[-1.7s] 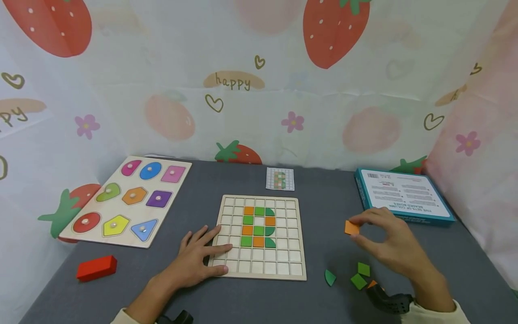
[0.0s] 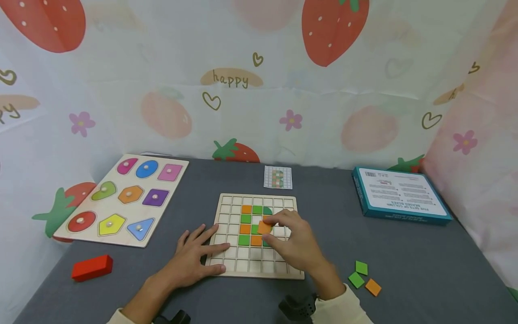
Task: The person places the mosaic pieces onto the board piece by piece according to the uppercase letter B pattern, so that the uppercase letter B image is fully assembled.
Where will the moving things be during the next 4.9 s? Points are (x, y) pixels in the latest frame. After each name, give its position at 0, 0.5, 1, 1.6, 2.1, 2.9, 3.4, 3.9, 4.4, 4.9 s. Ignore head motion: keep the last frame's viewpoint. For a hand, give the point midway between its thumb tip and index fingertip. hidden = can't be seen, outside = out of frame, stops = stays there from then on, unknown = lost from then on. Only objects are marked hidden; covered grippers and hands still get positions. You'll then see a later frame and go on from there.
orange square tile: (265, 229) (251, 236) (244, 246) (243, 251) stops
right hand: (258, 225) (246, 232) (240, 241) (240, 245) (242, 240) (283, 236) (319, 238) (339, 243) (345, 253) (345, 258)

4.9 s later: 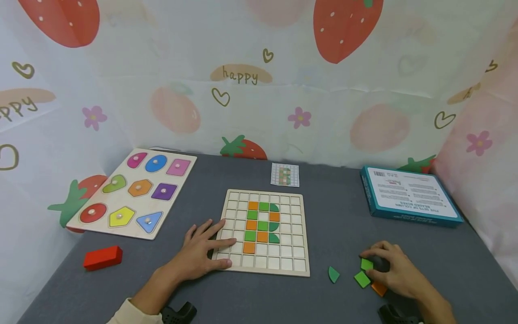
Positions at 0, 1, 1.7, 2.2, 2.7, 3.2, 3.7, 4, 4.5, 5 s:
light green square tile: (367, 265) (368, 247) (361, 242) (345, 235) (316, 232) (290, 233) (268, 240) (259, 246) (251, 256) (248, 258)
right hand: (351, 257) (354, 243) (348, 236) (334, 231) (307, 227) (283, 229) (262, 236) (254, 241) (248, 250) (245, 253)

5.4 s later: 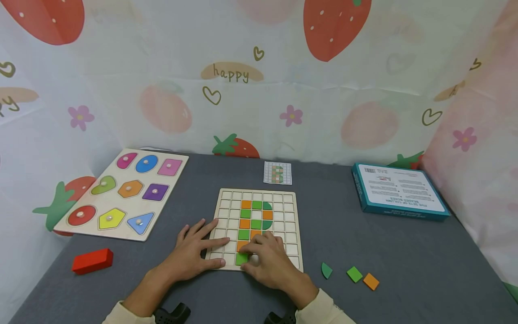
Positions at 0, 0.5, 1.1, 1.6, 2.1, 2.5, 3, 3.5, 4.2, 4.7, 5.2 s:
orange square tile: (371, 282) (371, 282) (371, 282) (371, 282) (371, 282) (371, 282) (371, 282) (369, 276) (370, 257) (362, 245) (345, 236)
right hand: (238, 253) (239, 253) (265, 242) (296, 239) (329, 247) (342, 255) (349, 267) (352, 268) (355, 249) (347, 236) (332, 231)

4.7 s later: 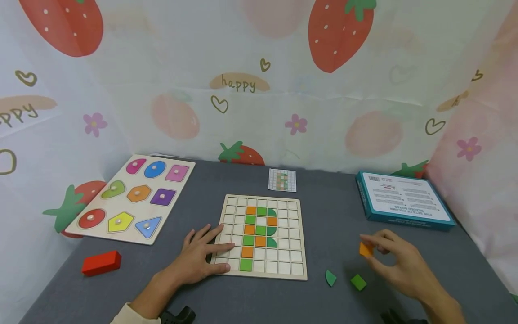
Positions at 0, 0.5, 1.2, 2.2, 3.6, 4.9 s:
orange square tile: (366, 250) (349, 241) (308, 240) (270, 251) (259, 265) (259, 266)
right hand: (352, 243) (336, 236) (299, 235) (264, 245) (253, 259) (318, 248)

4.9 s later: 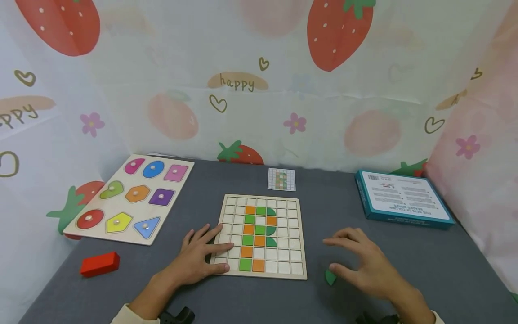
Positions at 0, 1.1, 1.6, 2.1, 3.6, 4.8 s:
light green square tile: (358, 283) (358, 283) (357, 279) (356, 263) (303, 236) (274, 248)
right hand: (318, 248) (344, 271) (343, 273) (341, 258) (292, 232) (266, 242)

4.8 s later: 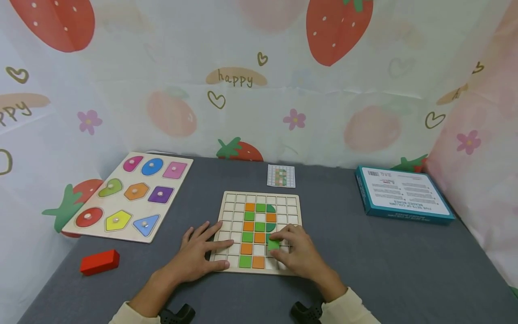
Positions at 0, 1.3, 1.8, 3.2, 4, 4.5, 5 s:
dark green quarter-circle tile: hidden hidden hidden (331, 271) (331, 263) (324, 251) (308, 247)
right hand: (266, 239) (276, 239) (302, 246) (318, 266) (317, 259) (311, 247) (296, 243)

